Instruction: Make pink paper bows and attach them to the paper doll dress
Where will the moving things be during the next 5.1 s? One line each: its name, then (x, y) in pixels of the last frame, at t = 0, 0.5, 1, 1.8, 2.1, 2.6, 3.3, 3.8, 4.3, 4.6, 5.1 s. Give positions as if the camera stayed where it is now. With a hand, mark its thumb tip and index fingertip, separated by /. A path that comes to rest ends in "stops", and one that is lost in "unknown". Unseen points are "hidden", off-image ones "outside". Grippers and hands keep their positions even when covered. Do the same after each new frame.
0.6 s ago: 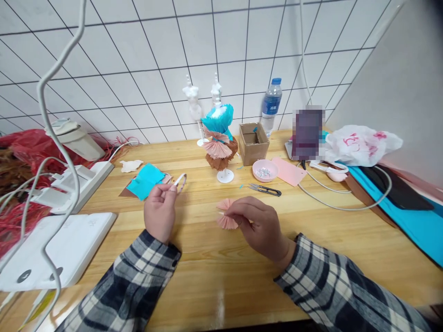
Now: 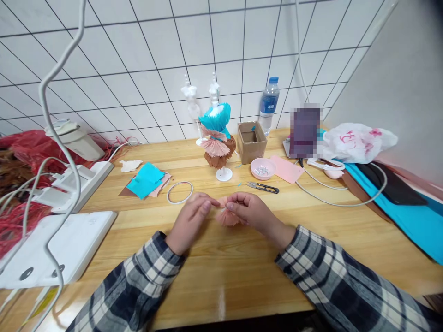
left hand: (210, 201)/(216, 204) (221, 211)/(220, 218) (219, 208)/(227, 207) (227, 205)/(232, 203) (225, 206)/(229, 206) (224, 206)/(224, 210) (223, 205)/(227, 209) (224, 206)/(225, 212) (223, 206)/(225, 210) (224, 203)/(226, 207) (225, 203)/(226, 207)

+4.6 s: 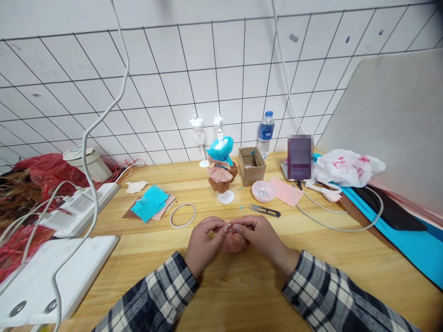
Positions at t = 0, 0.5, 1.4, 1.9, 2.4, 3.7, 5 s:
left hand: (228, 228)/(230, 232) (230, 228)/(230, 232) (231, 228)/(232, 232) (229, 228)/(228, 233) (229, 228)/(231, 231) (230, 231)/(233, 234) (221, 230)/(221, 233)

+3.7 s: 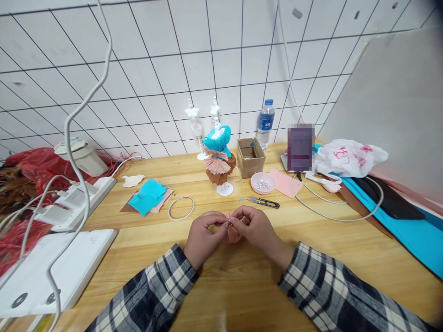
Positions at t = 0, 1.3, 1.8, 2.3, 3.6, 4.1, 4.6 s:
left hand: (228, 223)/(231, 226) (218, 222)/(218, 225) (220, 223)/(220, 227) (217, 220)/(218, 225) (220, 222)/(222, 225) (220, 222)/(220, 226) (223, 217)/(223, 221)

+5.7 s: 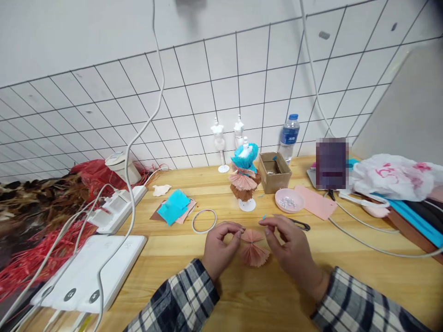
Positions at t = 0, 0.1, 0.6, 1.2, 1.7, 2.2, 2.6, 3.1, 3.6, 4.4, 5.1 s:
left hand: (240, 231)/(243, 234) (242, 234)/(245, 237) (249, 242)/(254, 244) (251, 243)/(255, 245) (251, 238)/(256, 238) (246, 245)/(261, 243) (240, 239)/(253, 242) (238, 228)/(233, 215) (253, 240)/(255, 236) (253, 242)/(256, 245) (253, 242)/(256, 245)
right hand: (267, 229)/(260, 224) (257, 237)/(252, 228) (253, 239)/(251, 238) (255, 238)/(255, 240) (255, 238)/(250, 237) (258, 238)/(256, 240) (260, 228)/(258, 231) (261, 246)/(260, 210) (256, 245)/(260, 209) (259, 243)/(252, 242) (256, 241)/(249, 237)

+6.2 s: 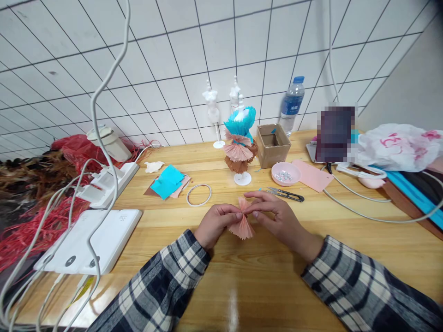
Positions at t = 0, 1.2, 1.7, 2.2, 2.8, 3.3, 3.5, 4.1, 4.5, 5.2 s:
left hand: (245, 216)/(245, 219) (246, 215)/(246, 219) (250, 221)/(249, 219) (252, 222)/(252, 218) (253, 221)/(242, 208) (254, 226)/(246, 212) (254, 223)/(243, 208) (249, 212)/(242, 200) (242, 205)/(231, 194) (243, 208)/(236, 197)
right hand: (253, 213)/(243, 213) (250, 211)/(246, 197) (249, 210)/(246, 196) (249, 211)/(244, 198) (248, 215)/(245, 200) (249, 217)/(244, 201) (249, 210)/(245, 197) (248, 214)/(245, 196) (252, 216)/(244, 204) (251, 216)/(242, 214)

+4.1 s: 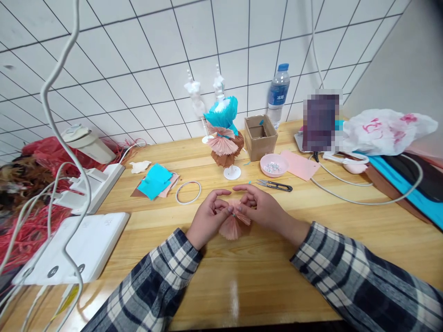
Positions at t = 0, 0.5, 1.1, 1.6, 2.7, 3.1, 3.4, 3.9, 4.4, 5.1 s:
pink pleated paper bow: (234, 219) (229, 211) (229, 216) (233, 197) (233, 203) (231, 202) (228, 207) (232, 206) (253, 167) (244, 139)
mini mannequin with paper dress: (224, 136) (224, 136) (224, 136) (224, 136) (224, 136) (224, 136) (224, 136) (224, 136) (223, 139) (229, 161)
left hand: (237, 207)/(230, 195) (230, 200)/(220, 190) (230, 203)/(224, 192) (238, 211)/(239, 201) (235, 206)/(241, 210) (234, 206)/(238, 207) (237, 206)/(233, 195) (219, 177)/(211, 167) (231, 179)/(234, 181) (234, 200)/(237, 199)
right hand: (237, 209)/(234, 191) (240, 210)/(232, 199) (238, 210)/(229, 210) (237, 204)/(239, 199) (236, 206)/(242, 208) (236, 206)/(236, 207) (232, 213)/(235, 219) (236, 210)/(240, 211) (254, 172)/(253, 172) (246, 142)/(254, 147)

